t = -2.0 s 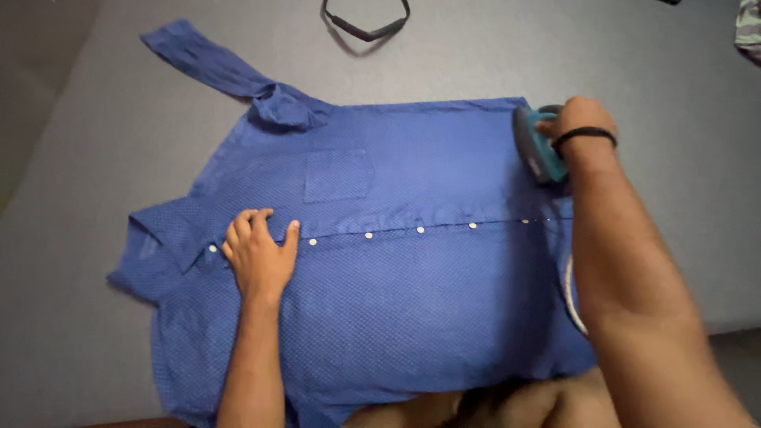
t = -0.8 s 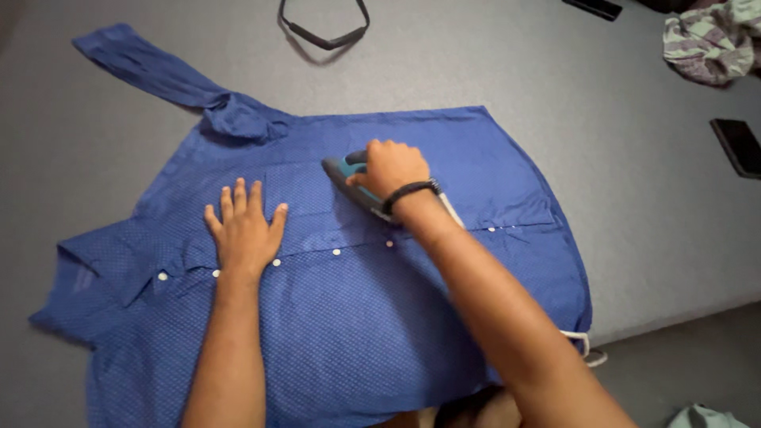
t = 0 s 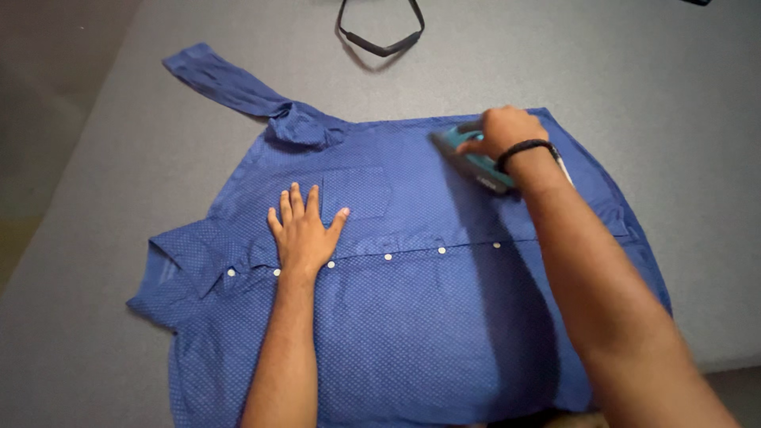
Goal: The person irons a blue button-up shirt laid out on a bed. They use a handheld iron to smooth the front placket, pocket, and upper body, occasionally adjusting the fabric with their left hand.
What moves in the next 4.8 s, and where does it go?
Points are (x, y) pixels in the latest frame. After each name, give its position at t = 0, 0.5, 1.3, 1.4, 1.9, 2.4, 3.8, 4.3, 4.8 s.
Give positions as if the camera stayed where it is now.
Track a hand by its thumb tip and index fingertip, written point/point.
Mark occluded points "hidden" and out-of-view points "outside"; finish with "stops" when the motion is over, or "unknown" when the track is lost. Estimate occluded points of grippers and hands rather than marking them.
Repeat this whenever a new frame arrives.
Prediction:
teal and black clothes iron: (478, 159) (530, 152) (556, 188) (552, 202) (572, 193) (508, 190) (561, 148) (544, 165) (408, 191)
left hand: (345, 212)/(311, 187) (357, 221)/(312, 188) (355, 217)/(309, 187) (354, 218)/(309, 187) (354, 219)/(308, 188) (350, 216)/(309, 190) (341, 213)/(303, 189) (340, 211)/(302, 187) (336, 210)/(302, 188)
right hand: (464, 149)/(486, 131) (520, 139)/(552, 129) (541, 189)/(563, 162) (540, 209)/(569, 184) (548, 188)/(592, 173) (505, 194)/(527, 164) (550, 135)/(578, 123) (530, 156)/(547, 134) (396, 189)/(418, 169)

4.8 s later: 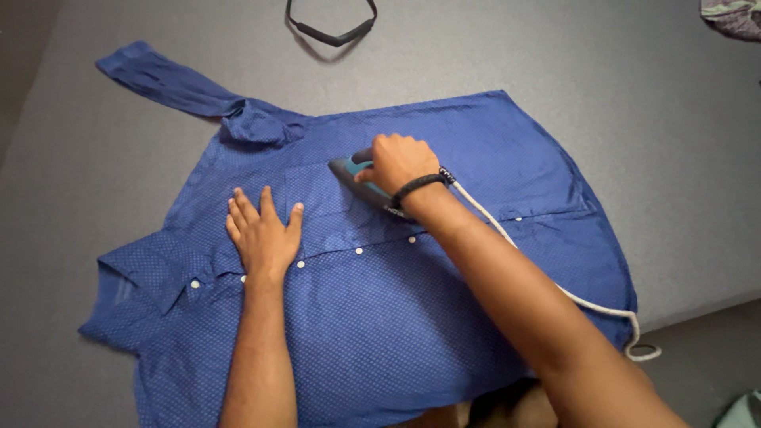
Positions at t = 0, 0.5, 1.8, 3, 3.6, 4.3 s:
teal and black clothes iron: (370, 183) (430, 184) (497, 136) (413, 173) (490, 138) (527, 158)
right hand: (357, 181)/(378, 160) (416, 178)/(431, 156) (488, 118)/(512, 110) (401, 173)/(402, 149) (479, 119)/(505, 109) (516, 166)/(529, 138)

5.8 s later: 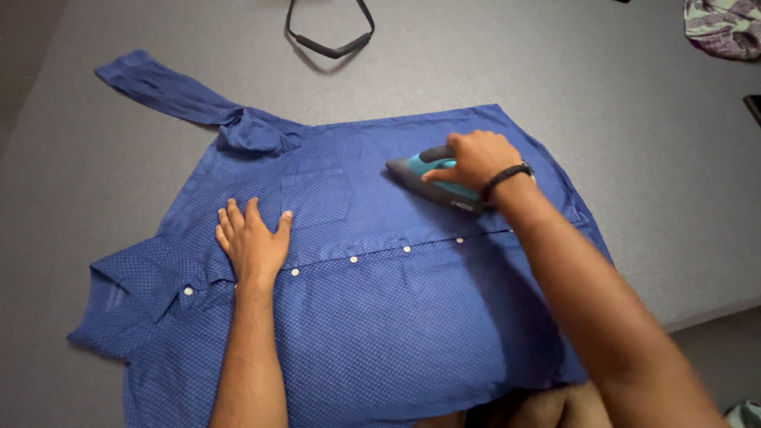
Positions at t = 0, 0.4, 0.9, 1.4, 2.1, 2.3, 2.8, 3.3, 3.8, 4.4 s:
teal and black clothes iron: (440, 182) (491, 176) (502, 192) (371, 220) (521, 175) (519, 180) (515, 162) (506, 142) (435, 201) (381, 307)
left hand: (289, 215)/(251, 199) (287, 214)/(250, 198) (289, 214)/(250, 197) (288, 214)/(250, 198) (289, 214)/(249, 197) (291, 216)/(247, 198) (292, 217)/(250, 196) (292, 218)/(249, 196) (207, 211)/(186, 206) (311, 259)/(282, 238)
right hand: (428, 178)/(435, 156) (474, 171)/(490, 152) (487, 194)/(513, 171) (356, 229)/(376, 195) (504, 157)/(539, 152) (503, 164)/(537, 152) (504, 140)/(535, 135) (490, 129)/(524, 119) (433, 203)/(445, 173) (374, 314)/(390, 280)

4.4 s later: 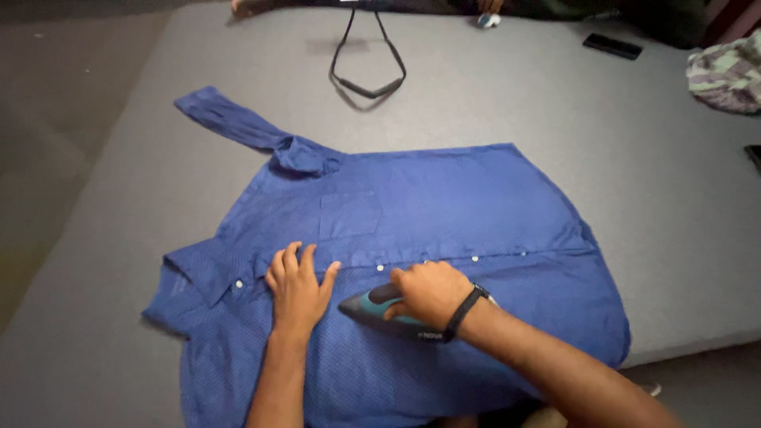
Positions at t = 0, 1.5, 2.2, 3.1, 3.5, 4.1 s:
teal and black clothes iron: (395, 311) (608, 288) (383, 321) (536, 291) (551, 296) (413, 351)
left hand: (336, 266)/(313, 245) (346, 271)/(303, 248) (318, 257)/(302, 252) (335, 271)/(306, 254) (339, 275)/(307, 252) (337, 259)/(307, 244)
right hand: (388, 316)/(405, 289) (598, 282)/(628, 273) (374, 328)/(388, 298) (532, 290)/(547, 269) (548, 293)/(564, 271) (417, 370)/(420, 331)

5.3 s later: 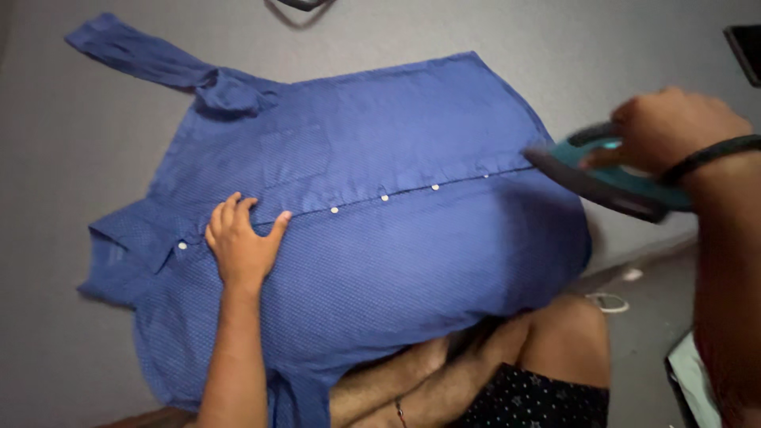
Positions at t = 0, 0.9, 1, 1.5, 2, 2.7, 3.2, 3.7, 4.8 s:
teal and black clothes iron: (609, 175) (430, 110) (448, 101) (498, 101) (531, 114) (488, 136) (511, 137) (379, 134) (460, 86)
left hand: (288, 217)/(252, 202) (329, 167)/(287, 132) (329, 166)/(287, 132) (330, 165)/(287, 129) (333, 165)/(290, 129) (333, 166)/(290, 131) (332, 163)/(288, 129) (276, 142)/(236, 134) (289, 153)/(245, 136)
right hand: (589, 165)/(624, 135) (418, 97)/(431, 78) (437, 85)/(455, 68) (485, 85)/(519, 72) (512, 107)/(543, 81) (476, 141)/(499, 112) (496, 144)/(523, 112) (361, 140)/(359, 114) (442, 73)/(479, 51)

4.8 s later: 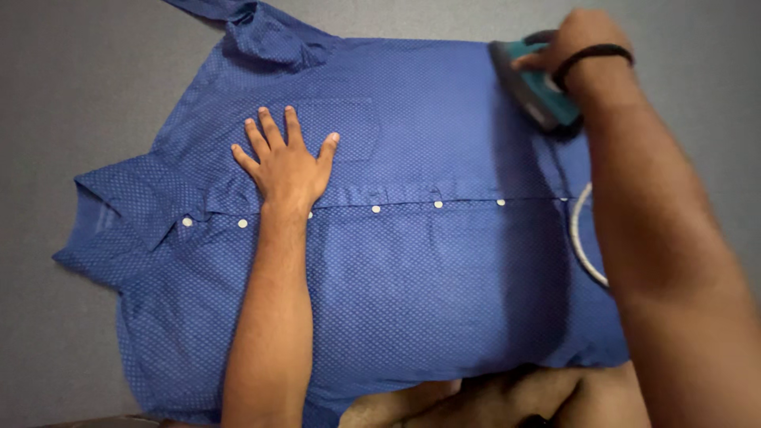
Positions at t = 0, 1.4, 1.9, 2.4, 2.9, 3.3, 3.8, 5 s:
teal and black clothes iron: (536, 86) (318, 149) (391, 159) (509, 137) (557, 120) (496, 101) (389, 111) (483, 147)
left hand: (334, 138)/(285, 110) (250, 111)/(241, 114) (297, 132)/(243, 119) (302, 137)/(239, 117) (303, 136)/(241, 118) (301, 135)/(239, 118) (301, 136)/(237, 116) (308, 138)/(236, 120)
right hand: (519, 68)/(567, 48) (299, 158)/(310, 120) (376, 169)/(392, 133) (485, 133)/(508, 105) (538, 101)/(574, 88) (478, 90)/(506, 69) (376, 98)/(387, 71) (477, 161)/(495, 125)

